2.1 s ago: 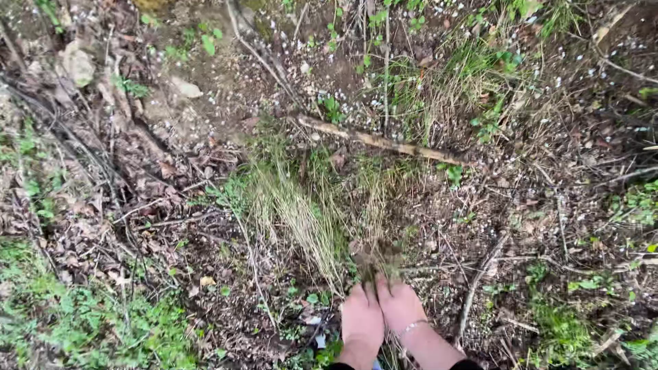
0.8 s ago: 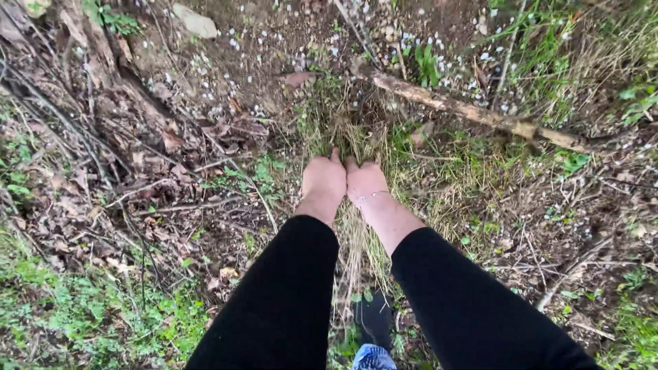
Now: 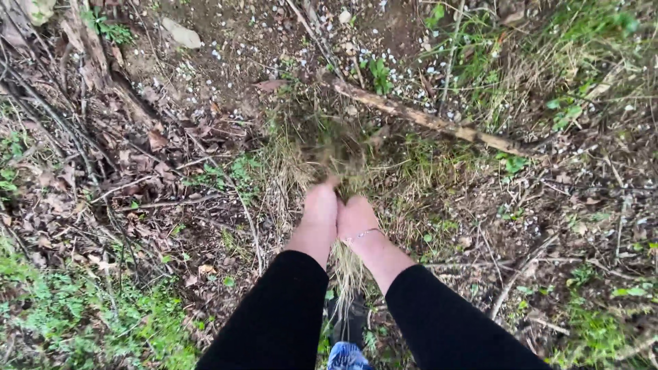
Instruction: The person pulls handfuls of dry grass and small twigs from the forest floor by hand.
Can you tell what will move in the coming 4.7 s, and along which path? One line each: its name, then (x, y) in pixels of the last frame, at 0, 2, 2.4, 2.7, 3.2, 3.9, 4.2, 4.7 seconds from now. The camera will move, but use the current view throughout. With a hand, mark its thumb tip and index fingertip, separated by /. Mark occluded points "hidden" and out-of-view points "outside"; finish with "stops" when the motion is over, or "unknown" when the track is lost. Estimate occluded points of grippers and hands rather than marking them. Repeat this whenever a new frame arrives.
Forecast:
left hand: (334, 200)/(335, 203) (629, 298)/(601, 321) outside/(626, 194) (561, 189)/(535, 173) (431, 79)/(444, 94) (425, 23)/(421, 39) (475, 19)/(463, 45) (451, 78)/(444, 74)

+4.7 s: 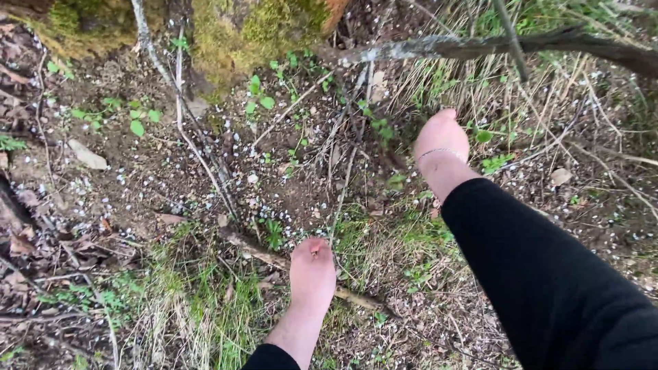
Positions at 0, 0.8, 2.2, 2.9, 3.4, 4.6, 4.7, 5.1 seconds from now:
bunch of green weeds and dry grass: hidden (422, 210) (413, 234) (359, 227) (368, 238) (271, 247) (269, 244) (317, 267)
left hand: (326, 251)/(325, 240) (328, 295)/(335, 285) (334, 331)/(341, 315) (309, 335)/(318, 320) (299, 337)/(307, 326) (241, 287)/(238, 260) (243, 280)/(242, 256) (228, 304)/(232, 285)
right hand: (439, 148)/(441, 124) (416, 248)/(421, 249) (441, 251)/(444, 254) (372, 250)/(375, 248) (375, 254)/(374, 255) (290, 232)/(290, 228) (289, 231)/(290, 228) (307, 254)/(321, 247)

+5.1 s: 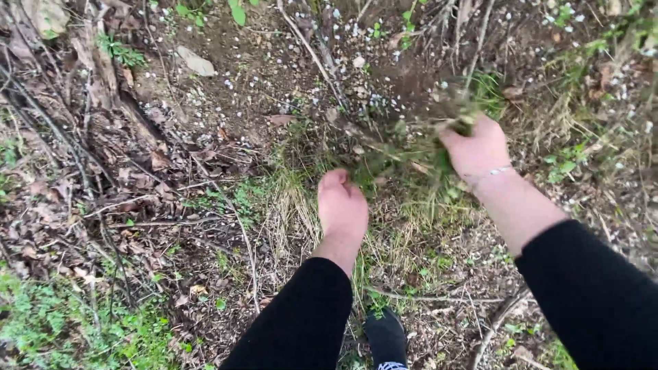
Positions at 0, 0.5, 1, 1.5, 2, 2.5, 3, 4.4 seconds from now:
bunch of green weeds and dry grass: (437, 154) (404, 197) (419, 200) (399, 208) (341, 208) (341, 217) (331, 218) (388, 294)
left hand: (350, 193)/(349, 177) (374, 239)/(375, 223) (356, 256)/(361, 244) (281, 231)/(267, 224) (305, 190)/(283, 195) (294, 212)/(281, 193) (316, 200)/(312, 205) (361, 294)/(359, 308)
right hand: (427, 139)/(440, 134) (409, 201)/(418, 214) (441, 213)/(443, 219) (401, 226)/(408, 226) (334, 205)/(340, 215) (329, 223)/(345, 224) (341, 215)/(341, 222) (358, 295)/(362, 298)

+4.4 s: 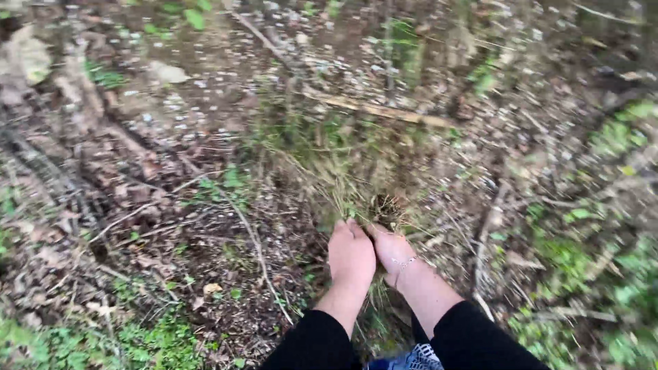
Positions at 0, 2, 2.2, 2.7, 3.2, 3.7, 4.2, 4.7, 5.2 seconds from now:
left hand: (355, 219)/(358, 235) (460, 288)/(457, 232) (493, 238)/(465, 195) outside/(633, 164) (472, 114)/(511, 128) outside/(429, 14) outside outside outside
right hand: (354, 224)/(360, 232) (566, 219)/(515, 237) outside/(601, 233) (557, 203)/(525, 183) (509, 163)/(473, 121) (498, 62)/(489, 55) outside outside outside

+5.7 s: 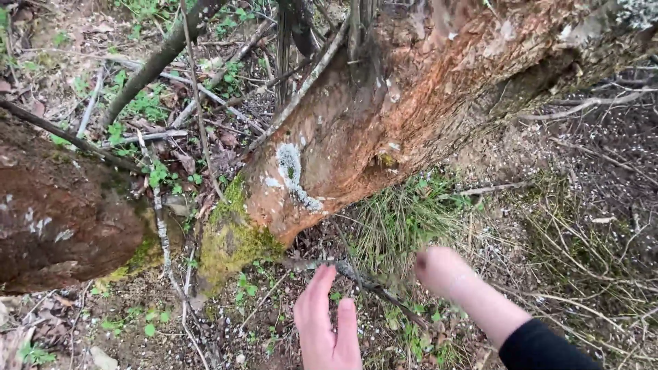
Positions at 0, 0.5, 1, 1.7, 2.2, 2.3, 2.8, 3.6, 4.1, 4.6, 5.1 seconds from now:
tuft of green and dry grass: hidden (409, 204) (415, 226) (394, 221) (413, 238) (418, 266) (394, 207) (375, 214) (395, 214) (406, 232) (416, 316)
left hand: (343, 299)/(331, 265) (325, 326)/(315, 301) (339, 344)/(334, 322) (351, 284)/(334, 257) (348, 284)/(338, 264) (348, 284)/(338, 264) (346, 283)/(340, 269) (348, 281)/(342, 269) (350, 281)/(345, 271) (347, 280)/(343, 268) outside/(360, 356)
right hand: (417, 276)/(421, 280) (408, 219)/(413, 228) (410, 247)/(415, 257) (401, 241)/(403, 244) (422, 270)/(414, 259) (432, 286)/(426, 271) (407, 200)/(406, 190) (359, 226)/(377, 239) (386, 236)/(398, 238) (402, 261)/(409, 264) (417, 322)/(427, 335)

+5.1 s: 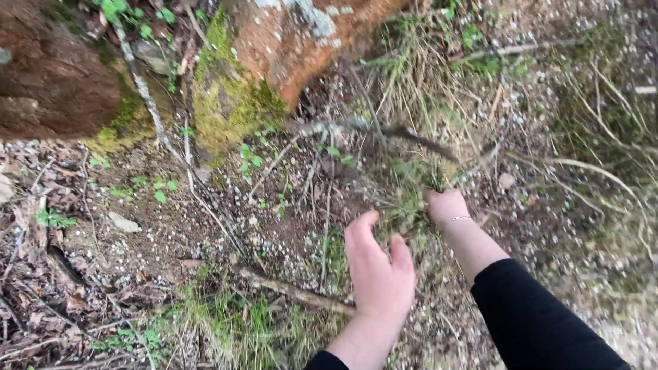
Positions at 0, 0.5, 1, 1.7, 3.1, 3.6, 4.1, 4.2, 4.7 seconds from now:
tuft of green and dry grass: (424, 189) (448, 294) outside outside hidden hidden hidden hidden hidden
left hand: (395, 236)/(372, 213) (395, 337)/(387, 349) outside outside outside outside outside outside outside
right hand: (424, 194)/(432, 206) (437, 324)/(436, 328) outside outside outside (376, 363)/(380, 369) (384, 321)/(392, 313) (372, 321)/(385, 313) (375, 326)/(377, 320)

